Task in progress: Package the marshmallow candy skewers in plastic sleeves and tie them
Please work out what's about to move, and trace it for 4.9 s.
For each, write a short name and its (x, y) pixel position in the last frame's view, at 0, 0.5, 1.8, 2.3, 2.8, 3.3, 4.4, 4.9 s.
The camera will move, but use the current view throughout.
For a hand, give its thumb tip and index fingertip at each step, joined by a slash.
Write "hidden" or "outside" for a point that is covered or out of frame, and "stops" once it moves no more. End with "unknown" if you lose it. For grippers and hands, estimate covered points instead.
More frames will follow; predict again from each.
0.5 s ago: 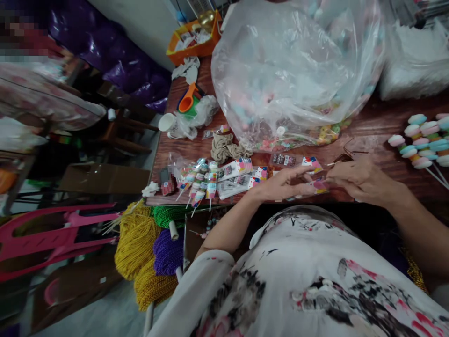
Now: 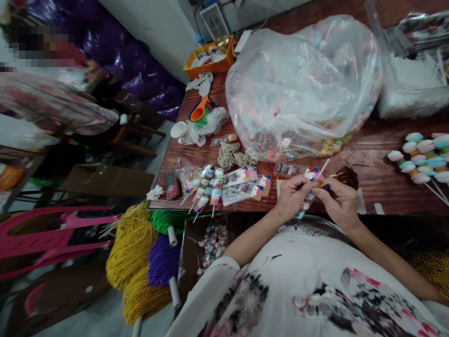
pastel marshmallow skewer: (309, 198) (314, 203) (300, 211) (304, 191) (304, 194) (302, 198) (300, 218) (291, 226)
clear printed plastic sleeve: (307, 199) (314, 207) (296, 213) (302, 193) (303, 196) (301, 200) (296, 218) (287, 224)
gold twist tie: hidden hidden hidden hidden (350, 151) (311, 186) (316, 206) (313, 197)
left hand: (317, 182)/(312, 190) (314, 192)/(318, 195) (319, 209)/(314, 213) (313, 184)/(311, 187) (315, 183)/(314, 185) (313, 189)/(313, 191) (318, 219)/(315, 220) (305, 242)/(310, 238)
right hand: (320, 186)/(317, 186) (315, 188)/(312, 186) (324, 199)/(318, 204) (353, 157)/(351, 160) (350, 163)/(345, 165) (320, 189)/(309, 186) (327, 218)/(320, 222) (316, 232)/(313, 235)

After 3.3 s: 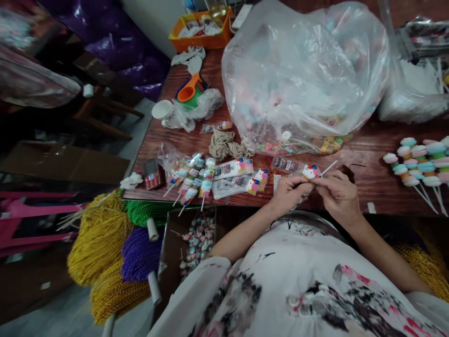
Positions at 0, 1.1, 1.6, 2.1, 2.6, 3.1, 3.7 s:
pastel marshmallow skewer: (303, 195) (301, 215) (292, 223) (298, 202) (305, 183) (276, 218) hidden
clear printed plastic sleeve: (302, 197) (296, 215) (287, 221) (295, 202) (303, 185) hidden hidden
gold twist tie: (313, 183) (318, 203) (316, 194) (314, 185) (312, 176) hidden hidden
left hand: (317, 186)/(314, 188) (321, 217)/(316, 217) (308, 240)/(311, 236) (327, 196)/(326, 188) (311, 175)/(313, 155) (266, 218)/(275, 216) (306, 189)/(306, 186)
right hand: (321, 186)/(310, 182) (328, 216)/(321, 220) (318, 230)/(314, 232) (320, 184)/(317, 190) (316, 180)/(312, 181) (279, 218)/(281, 222) (327, 198)/(322, 195)

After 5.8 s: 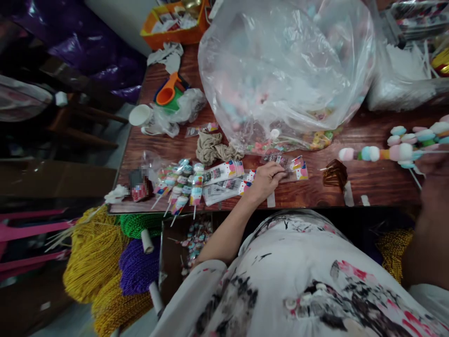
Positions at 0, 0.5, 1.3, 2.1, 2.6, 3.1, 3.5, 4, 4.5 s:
pastel marshmallow skewer: hidden (337, 166) (307, 174) (307, 179) (307, 178) (303, 183) (305, 186) (305, 187) (301, 185)
clear printed plastic sleeve: (288, 173) (285, 174) (286, 175) (292, 182) (295, 182) (301, 186) (305, 193) (306, 194) (301, 194)
left hand: (284, 174)/(286, 175) (284, 175)/(280, 178) (287, 177)/(285, 181) (290, 186)/(299, 176) (292, 185)/(298, 177) (314, 192)/(308, 186) (322, 200)/(318, 181) (311, 176)/(306, 179) (301, 171)/(300, 170)

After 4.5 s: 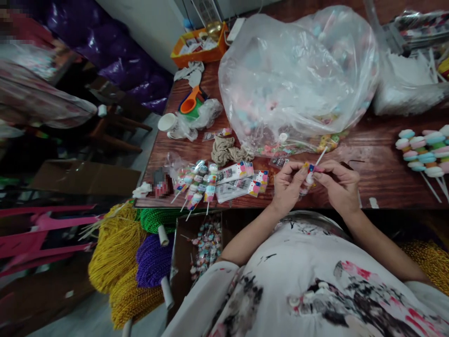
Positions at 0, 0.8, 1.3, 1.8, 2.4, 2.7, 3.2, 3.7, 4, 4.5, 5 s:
pastel marshmallow skewer: (307, 183) (292, 203) (293, 205) (294, 208) (309, 189) (301, 187) (304, 189) (297, 191) (301, 186) (302, 190) (303, 193)
clear printed plastic sleeve: (306, 185) (289, 206) (290, 207) (290, 209) (308, 189) (299, 189) (303, 192) (296, 194) (300, 188) (302, 192) (303, 195)
gold twist tie: hidden hidden hidden hidden hidden hidden (348, 166) (304, 175) (307, 179) (310, 180) (308, 186)
left hand: (307, 169)/(307, 169) (308, 189)/(302, 196) (302, 191)/(303, 195) (314, 202)/(307, 207) (309, 191)/(313, 197) (309, 180)/(305, 184) (313, 177)/(310, 181) (307, 182)/(306, 185) (306, 182)/(306, 189) (308, 183)/(308, 187) (307, 188)/(309, 191)
right hand: (314, 175)/(315, 176) (311, 190)/(301, 188) (313, 183)/(313, 191) (316, 193)/(313, 199) (324, 180)/(319, 181) (356, 157)/(354, 157) (345, 165)/(344, 165) (309, 182)/(302, 177) (310, 182)/(303, 176) (315, 182)/(314, 175) (315, 185)/(305, 185)

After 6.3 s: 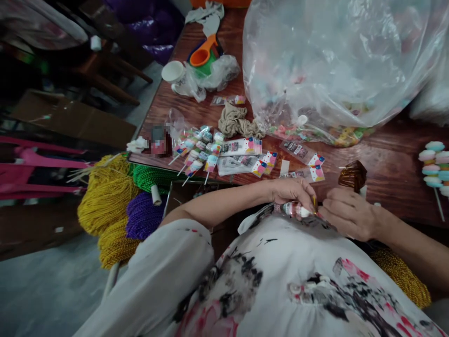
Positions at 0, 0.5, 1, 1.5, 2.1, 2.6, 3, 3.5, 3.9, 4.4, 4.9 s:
pastel marshmallow skewer: (297, 211) (296, 214) (313, 176) (311, 171) (308, 167) hidden hidden hidden hidden hidden hidden
clear printed plastic sleeve: (293, 210) (292, 212) (313, 174) (310, 170) (307, 167) hidden hidden hidden hidden hidden hidden
gold twist tie: (315, 203) hidden hidden hidden (315, 168) hidden hidden hidden hidden hidden hidden
clear printed plastic sleeve: (304, 175) (304, 175) (304, 175) (304, 175) (304, 175) (304, 175) (307, 171) (296, 162) (304, 160) stops
left hand: (314, 213)/(315, 210) (314, 230)/(324, 208) (320, 194)/(318, 187) (330, 156)/(333, 141) (310, 172)/(313, 169) unknown
right hand: (329, 217)/(319, 219) (323, 224)/(314, 223) (328, 196)/(326, 199) unknown

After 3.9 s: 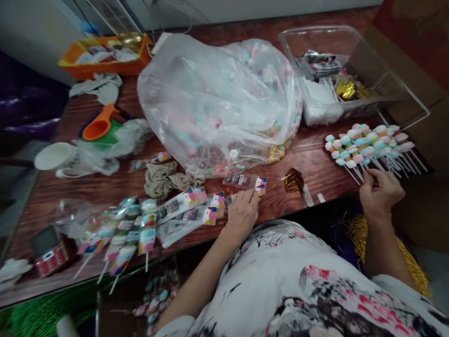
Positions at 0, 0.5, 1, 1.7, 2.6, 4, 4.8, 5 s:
pastel marshmallow skewer: hidden hidden hidden (286, 189) (285, 196) (277, 205) (272, 204) (270, 204)
clear printed plastic sleeve: (249, 193) (247, 193) (247, 194) (249, 198) (253, 203) (259, 207) (264, 205) (265, 205)
left hand: (255, 201)/(259, 197) (256, 199)/(258, 197) (253, 196)/(250, 201) (251, 199)/(248, 203) (254, 202)/(253, 206) (268, 205)/(265, 201) stops
right hand: (366, 175)/(366, 173) (374, 165)/(382, 169) unknown

